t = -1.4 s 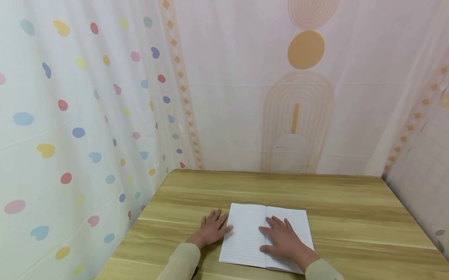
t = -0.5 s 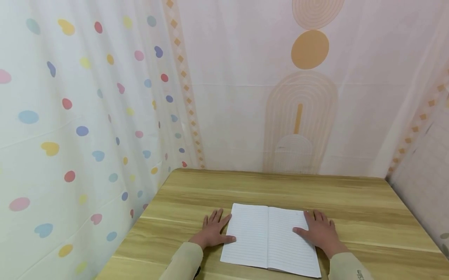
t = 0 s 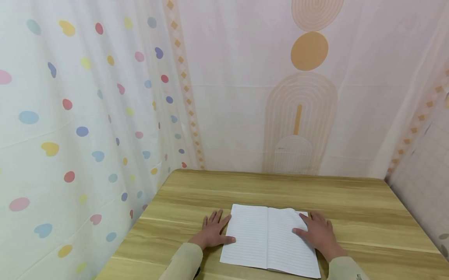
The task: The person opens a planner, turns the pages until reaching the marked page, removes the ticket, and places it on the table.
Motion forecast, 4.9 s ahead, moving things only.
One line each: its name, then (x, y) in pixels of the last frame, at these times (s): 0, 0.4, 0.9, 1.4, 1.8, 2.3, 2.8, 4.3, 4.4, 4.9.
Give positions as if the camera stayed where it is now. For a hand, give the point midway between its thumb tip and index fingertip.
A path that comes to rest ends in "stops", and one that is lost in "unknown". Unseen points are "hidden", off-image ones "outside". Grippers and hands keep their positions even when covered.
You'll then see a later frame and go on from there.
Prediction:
right hand: (285, 221) (285, 218) (288, 209) (282, 202) (276, 197) (254, 208) (246, 242) (288, 220) (288, 220) (284, 216)

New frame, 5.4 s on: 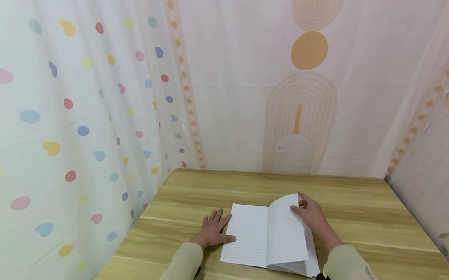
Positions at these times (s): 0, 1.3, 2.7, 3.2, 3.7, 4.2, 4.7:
right hand: (283, 199) (248, 239) (288, 220) (288, 220) (287, 219) (285, 203) (273, 196)

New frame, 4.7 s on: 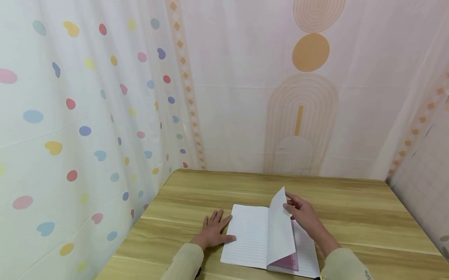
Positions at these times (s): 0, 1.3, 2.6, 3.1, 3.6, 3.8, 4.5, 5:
pink paper ticket: (288, 259) (288, 259) (286, 238) (298, 235) (323, 237) (330, 240) (336, 239) (336, 238)
right hand: (273, 198) (255, 230) (278, 221) (290, 217) (313, 217) (320, 218) (329, 216) (299, 217)

